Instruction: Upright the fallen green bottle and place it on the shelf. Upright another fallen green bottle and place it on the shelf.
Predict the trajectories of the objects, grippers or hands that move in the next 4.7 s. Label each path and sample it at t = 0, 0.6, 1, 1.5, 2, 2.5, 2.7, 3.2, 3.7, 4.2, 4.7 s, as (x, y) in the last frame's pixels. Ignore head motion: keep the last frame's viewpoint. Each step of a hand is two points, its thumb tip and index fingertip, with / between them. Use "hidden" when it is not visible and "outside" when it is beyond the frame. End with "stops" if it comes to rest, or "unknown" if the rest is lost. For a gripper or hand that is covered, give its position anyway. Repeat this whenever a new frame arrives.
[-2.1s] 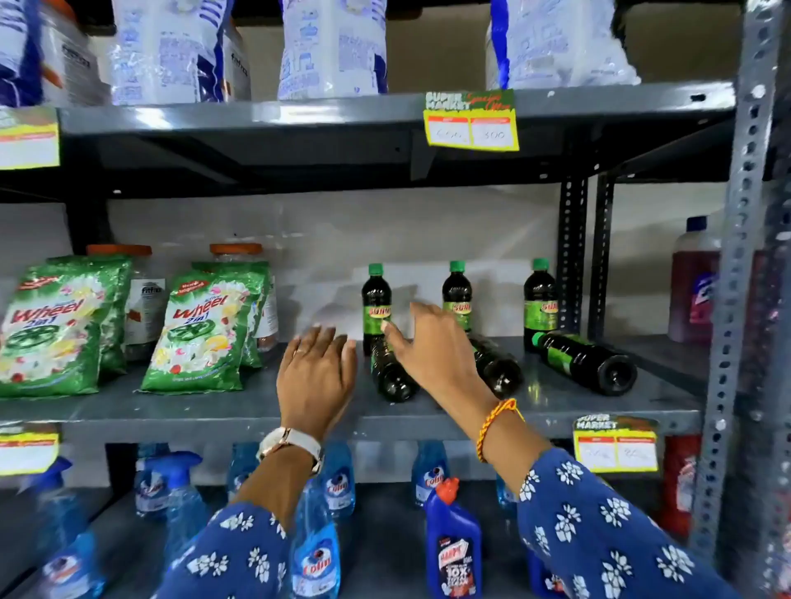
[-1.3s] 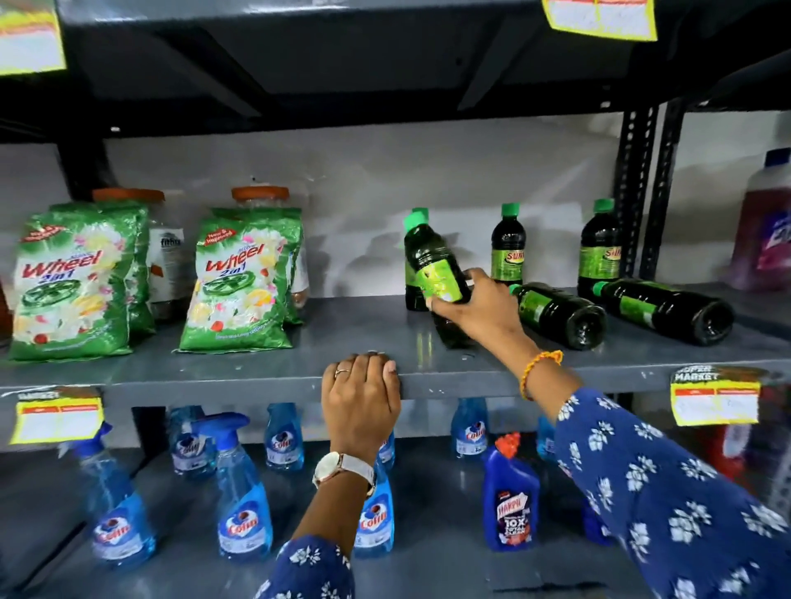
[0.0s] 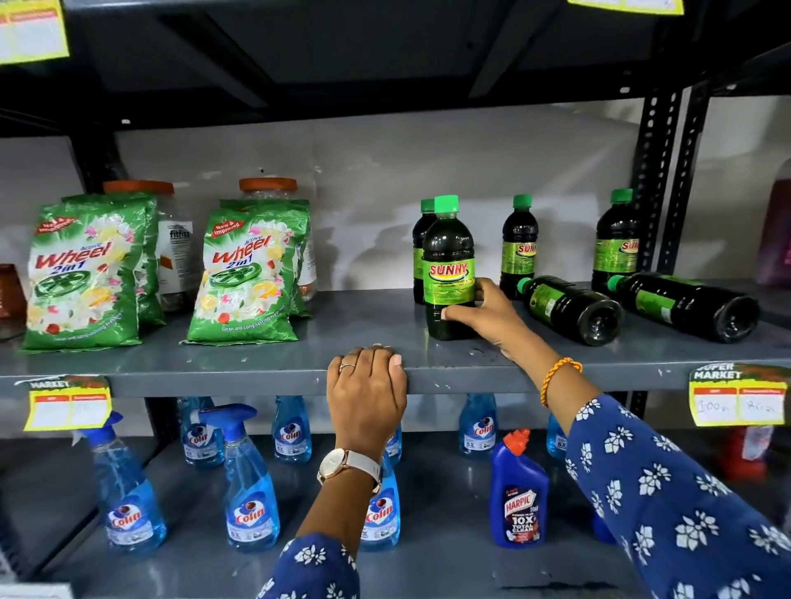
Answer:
dark green Sunny bottle with green cap: (570, 309) (570, 309) (570, 309) (570, 309) (559, 309) (557, 265) (559, 264) (556, 265) (554, 265) (564, 269) (591, 278)
left hand: (390, 356)/(386, 363) (393, 354)/(389, 370) (391, 357)/(386, 375) (394, 358)/(389, 367) (563, 349)/(537, 346) (544, 348)/(532, 361) (546, 350)/(533, 361) (545, 350)/(532, 358) (546, 351)/(531, 356) (551, 352)/(538, 361) (554, 351)/(539, 362)
right hand: (438, 312)/(459, 285) (439, 319)/(454, 295) (443, 330)/(456, 302) (441, 329)/(461, 297) (553, 314)/(566, 294) (553, 280)/(574, 277) (547, 288)/(567, 281) (546, 290)/(570, 272) (543, 300)/(568, 282) (557, 303)/(566, 288) (584, 317)/(585, 300)

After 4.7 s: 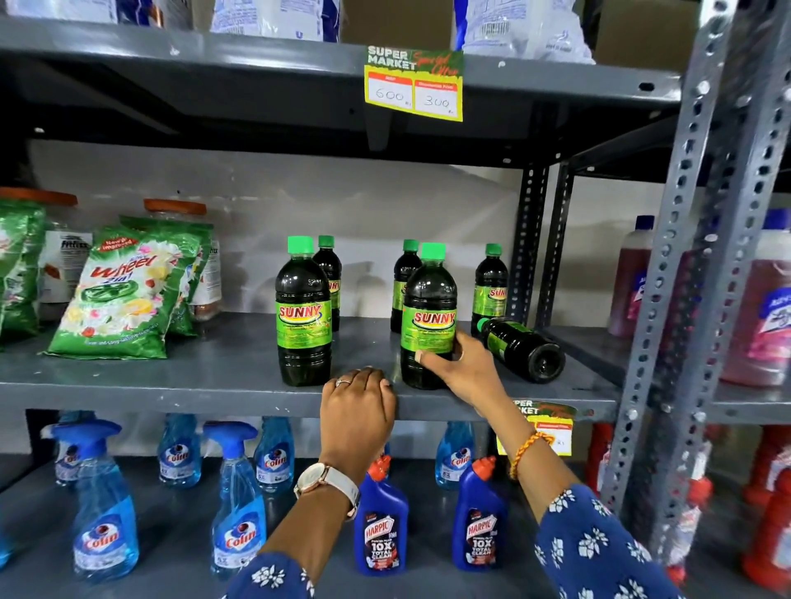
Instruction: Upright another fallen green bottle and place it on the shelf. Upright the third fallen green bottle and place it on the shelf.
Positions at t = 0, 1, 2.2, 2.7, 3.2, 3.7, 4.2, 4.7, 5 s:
dark green Sunny bottle with green cap: (520, 348) (520, 348) (524, 312) (517, 311) (513, 310) (510, 310) (533, 321) (541, 322) (541, 322)
left hand: (383, 382)/(379, 392) (391, 383)/(380, 365) (507, 379)/(501, 390) stops
right hand: (416, 353)/(423, 339) (456, 315)/(485, 306) (499, 338)/(536, 317) (510, 334)/(530, 319) (504, 335)/(524, 318) (505, 346)/(517, 326) (528, 356)/(529, 337) (533, 361)/(540, 338) (533, 361)/(538, 340)

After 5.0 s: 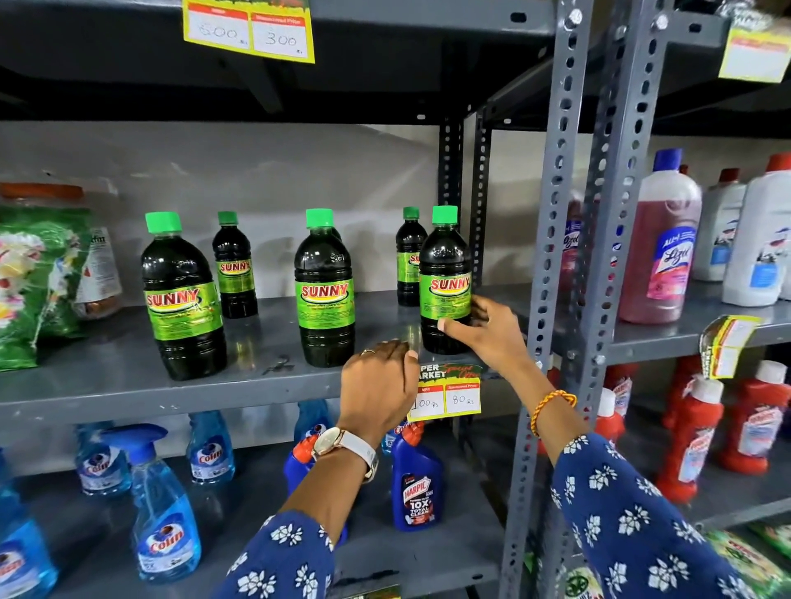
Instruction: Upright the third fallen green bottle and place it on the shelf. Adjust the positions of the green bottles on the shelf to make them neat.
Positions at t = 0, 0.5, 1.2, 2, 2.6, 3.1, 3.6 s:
left hand: (408, 350)/(405, 361) (330, 354)/(324, 318) (216, 348)/(170, 355) (210, 350)/(169, 350) (192, 360)/(116, 327) (356, 345)/(302, 339) (357, 345)/(306, 334)
right hand: (438, 325)/(446, 302) (447, 313)/(486, 275) (296, 342)/(313, 317) (290, 342)/(315, 316) (384, 316)/(435, 269) (431, 341)/(435, 314) (423, 336)/(435, 314)

